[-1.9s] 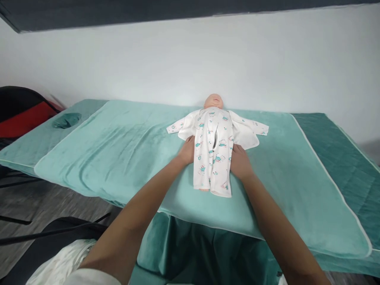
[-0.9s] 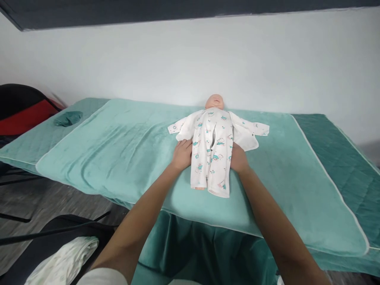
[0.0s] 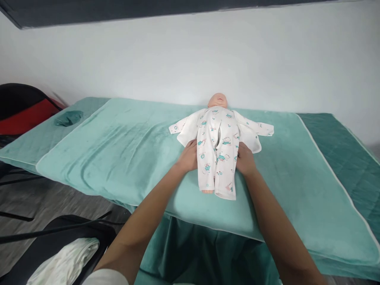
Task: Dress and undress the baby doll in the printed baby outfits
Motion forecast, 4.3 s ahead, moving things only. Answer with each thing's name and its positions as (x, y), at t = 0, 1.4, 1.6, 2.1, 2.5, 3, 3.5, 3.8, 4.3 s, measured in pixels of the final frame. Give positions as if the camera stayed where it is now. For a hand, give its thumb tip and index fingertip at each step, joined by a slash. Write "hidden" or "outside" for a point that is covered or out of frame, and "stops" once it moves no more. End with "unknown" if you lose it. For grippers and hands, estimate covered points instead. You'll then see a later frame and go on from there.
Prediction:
left hand: (206, 158)/(208, 148) (201, 143)/(205, 138) (198, 149)/(203, 145) (202, 155)/(204, 151) (190, 141)/(190, 142) (185, 134)/(183, 132) (184, 133)/(184, 134) (182, 132)/(183, 133) (198, 123)/(197, 126)
right hand: (230, 152)/(230, 155) (234, 144)/(229, 139) (234, 154)/(230, 151) (233, 157)/(233, 161) (247, 146)/(249, 142) (241, 125)/(243, 121) (236, 120)/(232, 125) (241, 117)/(239, 115) (224, 126)/(222, 115)

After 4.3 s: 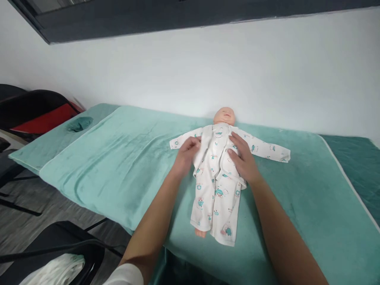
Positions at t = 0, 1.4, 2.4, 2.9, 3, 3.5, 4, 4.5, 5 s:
printed baby shirt: (220, 152) (220, 144) (221, 149) stops
left hand: (199, 146)/(197, 149) (228, 133)/(237, 127) (218, 126)/(224, 122) (219, 126)/(225, 123) (219, 125)/(226, 124) (217, 125)/(223, 123) stops
right hand: (229, 151)/(228, 137) (231, 145)/(231, 131) (224, 152)/(216, 141) (235, 144)/(233, 141) (235, 142)/(235, 135) (227, 128)/(228, 134) (224, 121)/(224, 127) (225, 123)/(223, 127) (224, 125)/(222, 124)

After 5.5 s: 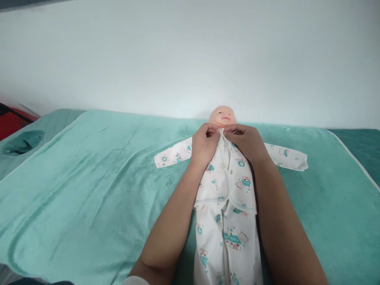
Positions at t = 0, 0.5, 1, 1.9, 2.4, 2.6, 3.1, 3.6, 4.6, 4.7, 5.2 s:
left hand: (218, 131)/(219, 130) (221, 130)/(221, 131) (217, 134)/(225, 133) (215, 136)/(227, 135) (214, 135)/(224, 132) (214, 137)/(224, 134) (219, 154)/(226, 148) (222, 151)/(224, 152) (223, 152)/(226, 155) stops
right hand: (224, 134)/(223, 133) (223, 136)/(222, 136) (231, 136)/(227, 133) (237, 139)/(226, 140) (236, 140)/(225, 136) (235, 143)/(226, 139) (229, 168)/(232, 157) (233, 154)/(233, 156) (228, 157)/(228, 151) (228, 159)/(228, 152) (227, 161)/(228, 151)

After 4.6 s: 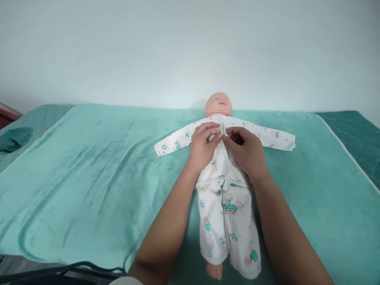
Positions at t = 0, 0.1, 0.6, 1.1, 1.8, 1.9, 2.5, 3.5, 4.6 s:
left hand: (220, 135)/(223, 137) (221, 135)/(223, 138) (220, 134)/(223, 140) (220, 134)/(223, 141) (221, 141)/(220, 147) (223, 145)/(221, 151) (224, 152)/(223, 156) (220, 153)/(222, 155) (224, 151)/(223, 154)
right hand: (225, 138)/(225, 134) (225, 139)/(225, 134) (224, 142)/(225, 134) (223, 143)/(223, 133) (229, 157)/(232, 157) (228, 159)/(230, 158) (230, 152)/(237, 162) (228, 157)/(227, 156) (226, 158)/(225, 149)

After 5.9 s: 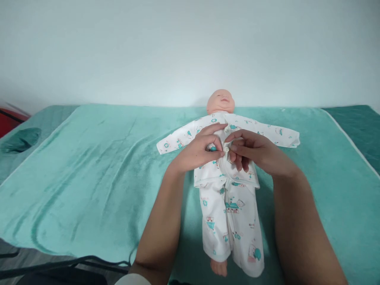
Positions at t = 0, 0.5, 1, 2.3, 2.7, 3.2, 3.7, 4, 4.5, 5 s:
printed baby pants: (230, 225) (230, 225) (230, 225) (230, 225) (230, 225) (230, 225) (230, 225) (230, 225) (230, 225) (232, 217)
left hand: (223, 153)/(222, 156) (223, 136)/(230, 130) (220, 135)/(228, 117) (220, 130)/(227, 122) (183, 152)/(180, 136) (166, 150)/(165, 136) (158, 146)/(159, 133) (162, 149)/(161, 137) (172, 168)/(164, 154) (190, 176)/(191, 166)
right hand: (230, 146)/(227, 144) (237, 130)/(234, 125) (229, 134)/(225, 120) unknown

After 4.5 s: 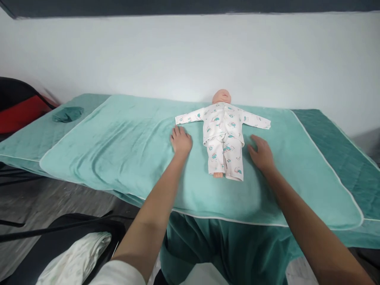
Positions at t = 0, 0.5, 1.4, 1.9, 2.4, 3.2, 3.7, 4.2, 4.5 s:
crumpled white baby garment: (75, 258) (75, 258) (75, 258) (75, 258) (75, 258) (69, 278) (69, 249) (232, 158) (244, 162)
left hand: (187, 135)/(181, 128) (199, 140)/(199, 136) (198, 140)/(198, 136) (198, 139)/(198, 136) (198, 138)/(198, 134) (104, 251)/(89, 249) (78, 237)/(65, 245) (264, 172)/(237, 145) (259, 171)/(248, 156)
right hand: (250, 146)/(251, 137) (224, 174)/(221, 171) (220, 176)/(220, 179) (234, 178)/(238, 177) (255, 148)/(255, 156) (266, 148)/(262, 155) (274, 160)/(269, 165) (273, 167)/(252, 142) (276, 166)/(277, 151)

